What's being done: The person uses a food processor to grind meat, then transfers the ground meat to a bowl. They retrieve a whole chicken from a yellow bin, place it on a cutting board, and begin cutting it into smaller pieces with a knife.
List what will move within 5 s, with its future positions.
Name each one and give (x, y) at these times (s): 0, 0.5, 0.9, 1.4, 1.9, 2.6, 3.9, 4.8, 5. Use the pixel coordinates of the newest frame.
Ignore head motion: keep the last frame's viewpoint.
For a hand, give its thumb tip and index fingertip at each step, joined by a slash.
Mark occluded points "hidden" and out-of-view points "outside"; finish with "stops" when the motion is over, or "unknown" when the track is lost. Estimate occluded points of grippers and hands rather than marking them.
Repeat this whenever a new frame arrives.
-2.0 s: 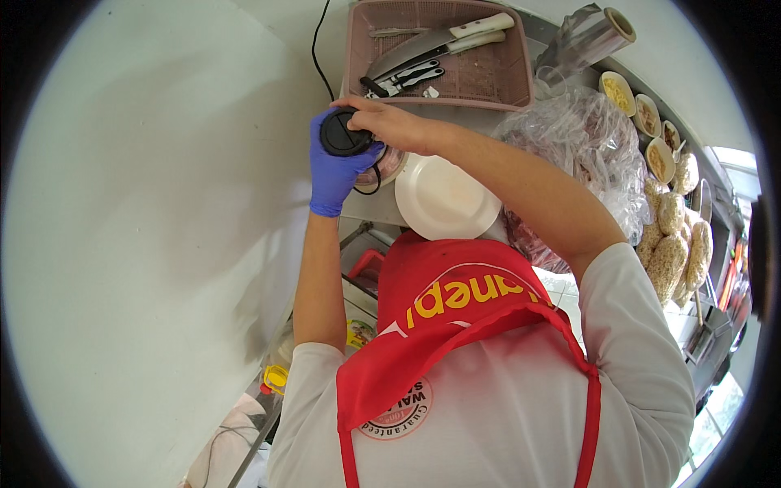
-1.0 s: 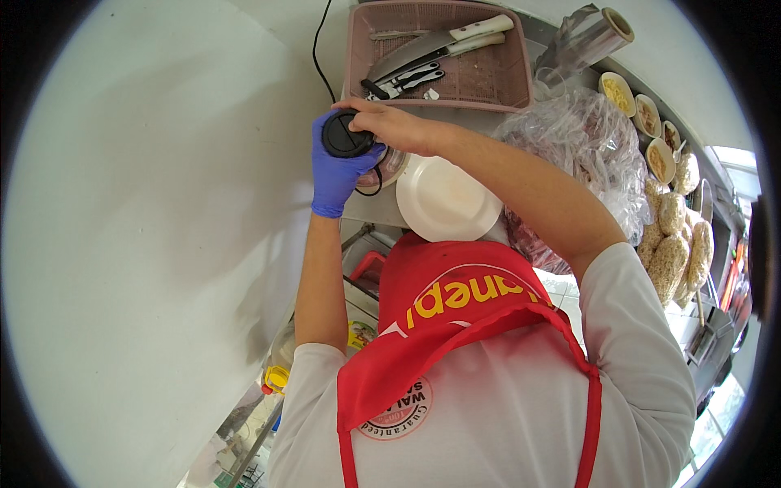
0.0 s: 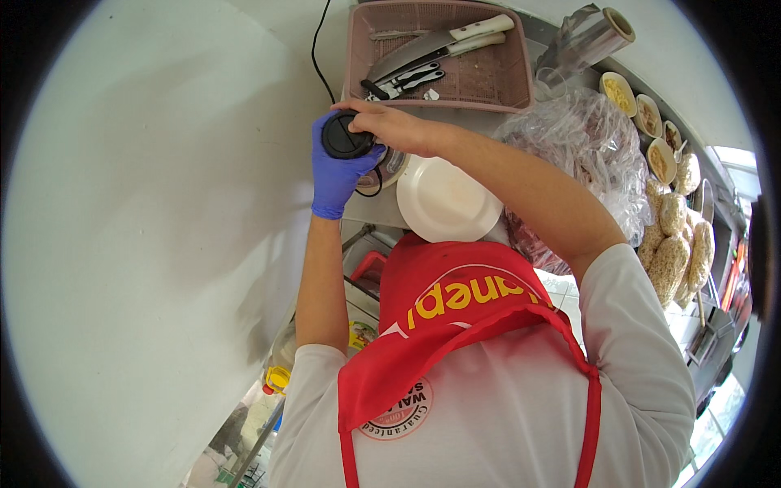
right hand: (353, 128)/(334, 116) (353, 127)/(333, 116) (352, 127)/(333, 116) (351, 127)/(331, 116) (352, 127)/(332, 116) (353, 127)/(332, 114) (342, 140)/(334, 121) stops

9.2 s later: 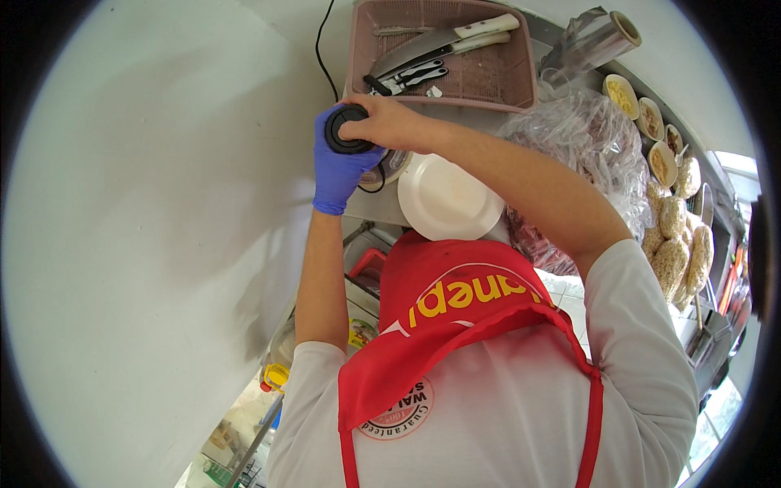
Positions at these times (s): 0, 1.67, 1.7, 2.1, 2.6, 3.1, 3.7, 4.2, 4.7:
right hand: (344, 132)/(339, 116) (345, 131)/(341, 117) (345, 131)/(341, 117) (344, 132)/(341, 114) (344, 132)/(341, 114) (359, 120)/(341, 114) (357, 123)/(340, 113) stops

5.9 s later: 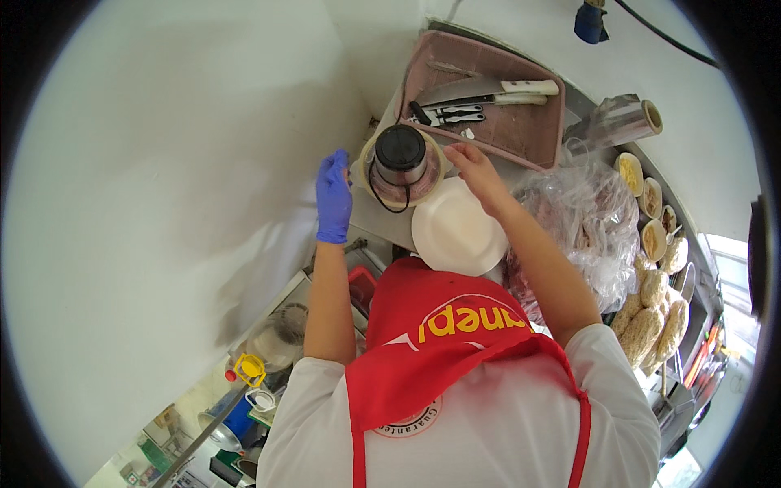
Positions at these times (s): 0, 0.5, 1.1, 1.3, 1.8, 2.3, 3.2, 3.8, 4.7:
steel and black food processor motor unit: (400, 156) (402, 155) (408, 146) (408, 146) (438, 116) (596, 232) (600, 343) (502, 140) (607, 100)
clear round food processor lid: (400, 178) (389, 181) (395, 167) (397, 166) (408, 160) (408, 164) (400, 166) (400, 164) (465, 140)
left hand: (343, 157)/(344, 153) (359, 169)/(356, 167) (372, 167)/(359, 164) (374, 164)/(364, 162) (374, 160)/(358, 158) (372, 177)/(356, 170) (362, 179)/(346, 176) (360, 178)/(350, 173) (426, 158)/(424, 157)
right hand: (449, 148)/(447, 148) (400, 181)/(411, 122) (401, 171)/(405, 122) (406, 161)/(409, 115) (461, 107)/(452, 85) (640, 196)/(581, 145) (684, 281)/(637, 198) (550, 146)/(525, 110) (644, 118)/(626, 90)

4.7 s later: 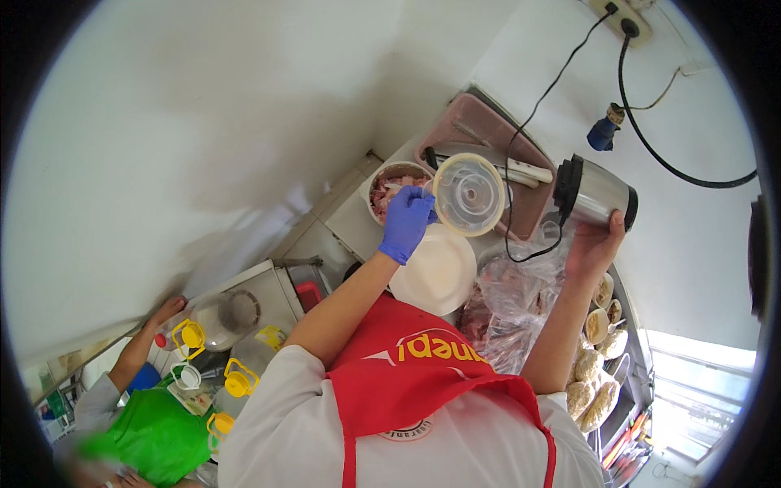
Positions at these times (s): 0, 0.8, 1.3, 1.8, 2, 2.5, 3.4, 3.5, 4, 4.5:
steel and black food processor motor unit: (596, 195) (569, 189) (519, 181) (510, 182) (506, 177) (508, 172) (485, 178) (486, 183) stops
clear round food processor lid: (469, 194) (495, 183) (482, 175) stops
left hand: (428, 198)/(426, 197) (472, 192)/(470, 187) (349, 199)/(345, 198) (386, 209)/(374, 199) (387, 206)/(373, 200) (377, 205)/(358, 195) (358, 196)/(357, 188) (359, 197)/(357, 188) (357, 206)/(354, 197) (359, 215)/(352, 203)
right hand: (619, 214)/(611, 192) (581, 189)/(598, 186) (525, 175)/(545, 172) (506, 178)/(532, 170) (503, 170)/(531, 163) (506, 166)/(529, 150) (485, 183)/(494, 166) (486, 187)/(496, 169) (412, 226)/(418, 218) (411, 227)/(413, 218)

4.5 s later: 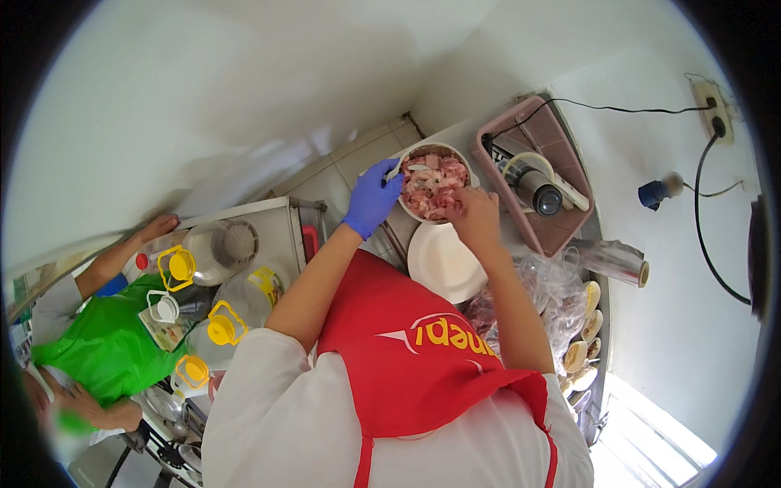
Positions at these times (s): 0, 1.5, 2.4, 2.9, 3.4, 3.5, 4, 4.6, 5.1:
pale chunk of raw meat: hidden hidden (445, 187) (416, 171) (431, 177) (430, 185) (447, 169) (451, 169) hidden
left hand: (401, 177)/(395, 162) (417, 202)/(419, 189) (437, 206)/(438, 174) (411, 174)/(400, 171) (430, 181)/(418, 171) (427, 188)/(417, 179) (445, 169)/(439, 159) (452, 171)/(445, 163) (464, 182)/(457, 174)
right hand: (450, 207)/(454, 199) (463, 206)/(466, 196) (454, 196)/(452, 187) (536, 246)/(575, 232) (501, 475)/(498, 477) (499, 475)/(495, 475) (532, 391)/(554, 387) (522, 347)/(542, 324) (517, 334)/(532, 309)

